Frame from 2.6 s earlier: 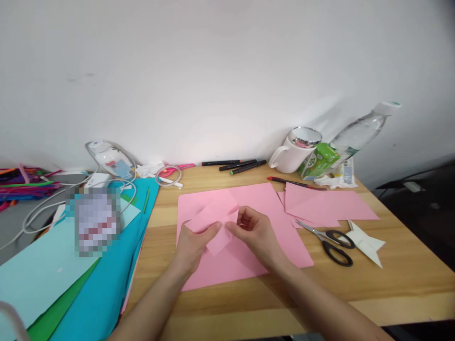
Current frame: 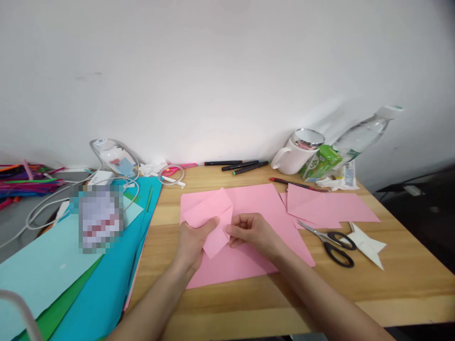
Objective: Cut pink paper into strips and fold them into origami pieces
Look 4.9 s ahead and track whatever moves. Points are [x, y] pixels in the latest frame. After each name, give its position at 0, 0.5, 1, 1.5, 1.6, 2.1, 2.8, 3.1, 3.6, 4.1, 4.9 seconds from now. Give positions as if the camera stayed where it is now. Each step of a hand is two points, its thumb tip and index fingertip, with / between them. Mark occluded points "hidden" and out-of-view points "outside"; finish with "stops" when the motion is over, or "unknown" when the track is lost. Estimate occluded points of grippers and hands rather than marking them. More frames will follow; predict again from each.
left hand: [220, 217]/[213, 205] [221, 218]/[213, 207] [222, 218]/[214, 208] [219, 215]/[213, 205] [219, 215]/[213, 204] [220, 215]/[213, 206] [221, 219]/[218, 219] [223, 219]/[220, 217] [221, 218]/[217, 214] [218, 214]/[210, 204] [220, 216]/[214, 207]
right hand: [227, 230]/[230, 234] [227, 235]/[229, 232] [227, 236]/[230, 232] [226, 229]/[233, 233] [226, 228]/[232, 233] [229, 228]/[232, 234] [228, 222]/[237, 232] [233, 214]/[238, 224] [230, 218]/[236, 231] [226, 223]/[232, 239] [224, 224]/[236, 240]

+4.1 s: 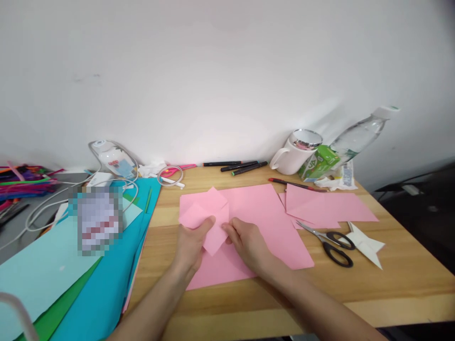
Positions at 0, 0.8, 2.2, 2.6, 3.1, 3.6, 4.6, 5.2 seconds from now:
folded pink origami paper: [209, 215] [210, 215] [212, 205] [207, 203] [213, 211] [223, 213] [218, 215] [219, 215]
left hand: [217, 215]/[209, 205] [218, 217]/[213, 208] [210, 210]/[217, 209] [206, 208]/[211, 208] [218, 218]/[215, 231] [232, 230]/[231, 231] [225, 223]/[221, 228] [226, 224]/[223, 231]
right hand: [225, 224]/[231, 239] [223, 225]/[235, 241] [233, 222]/[234, 197] [235, 225]/[222, 223] [229, 227]/[232, 226] [229, 220]/[233, 224] [228, 221]/[238, 224] [229, 217]/[234, 221]

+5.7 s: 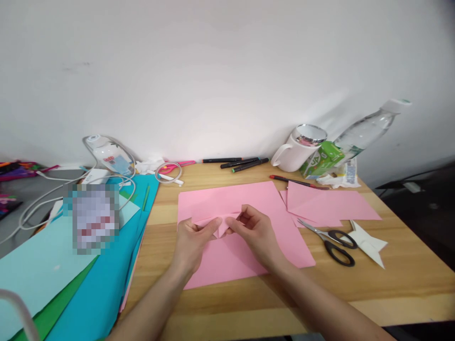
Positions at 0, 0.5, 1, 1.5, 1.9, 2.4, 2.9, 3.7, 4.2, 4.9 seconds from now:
left hand: [222, 219]/[223, 220] [220, 219]/[218, 228] [221, 218]/[219, 218] [220, 217]/[219, 225] [222, 219]/[220, 216] [221, 218]/[215, 223] [222, 218]/[219, 218] stops
right hand: [227, 218]/[236, 222] [233, 216]/[238, 210] [234, 213]/[238, 208] [235, 213]/[239, 208] [229, 220]/[233, 213] [218, 239]/[227, 231] [218, 237]/[222, 231] [219, 235]/[229, 233] [221, 231]/[228, 229] [221, 233]/[227, 228]

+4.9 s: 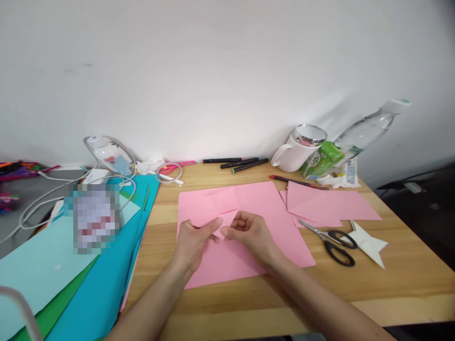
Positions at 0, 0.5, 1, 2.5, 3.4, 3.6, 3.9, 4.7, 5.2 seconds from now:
left hand: [225, 220]/[220, 219] [226, 221]/[220, 220] [224, 220]/[219, 220] [222, 220]/[220, 220] [222, 219]/[217, 214] [219, 218]/[213, 212] [224, 220]/[220, 222] [229, 224]/[220, 229] [223, 221]/[215, 226]
right hand: [221, 233]/[227, 228] [221, 233]/[230, 231] [221, 233]/[228, 231] [232, 219]/[237, 220] [216, 244]/[225, 237] [215, 259]/[223, 244] [221, 240]/[228, 238] [221, 233]/[216, 232] [226, 232]/[226, 224]

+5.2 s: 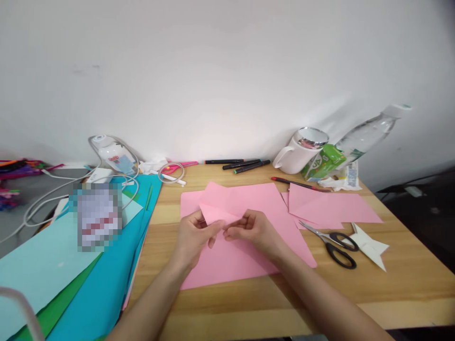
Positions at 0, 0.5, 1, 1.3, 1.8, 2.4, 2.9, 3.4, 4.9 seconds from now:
folded pink origami paper: [223, 205] [224, 205] [223, 210] [218, 209] [217, 209] [230, 205] [235, 215] [237, 223] [234, 224]
left hand: [226, 221]/[217, 226] [228, 224]/[220, 228] [222, 224]/[214, 231] [216, 218]/[214, 223] [211, 207]/[204, 222] [228, 220]/[228, 213] [226, 218]/[222, 207] [225, 217]/[220, 206] [227, 220]/[217, 205]
right hand: [229, 232]/[229, 224] [233, 225]/[238, 220] [245, 205]/[257, 208] [244, 213]/[237, 213] [233, 224]/[226, 228] [233, 217]/[232, 221] [230, 220]/[237, 195] [236, 213]/[233, 209] [230, 223]/[242, 225]

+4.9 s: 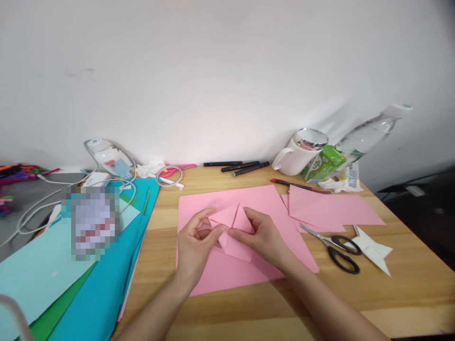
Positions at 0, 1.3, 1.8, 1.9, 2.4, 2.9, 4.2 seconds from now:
folded pink origami paper: [233, 230] [234, 237] [234, 238] [234, 238] [236, 238] stops
left hand: [226, 226]/[216, 210] [229, 232]/[220, 223] [229, 231]/[220, 225] [229, 231]/[220, 226] [228, 231]/[223, 232] [224, 226]/[226, 233] [238, 236]/[221, 250]
right hand: [229, 229]/[241, 231] [233, 230]/[246, 235] [233, 229]/[241, 235] [233, 230]/[242, 235] [231, 231]/[237, 232] [233, 231]/[245, 235] [234, 226]/[236, 220]

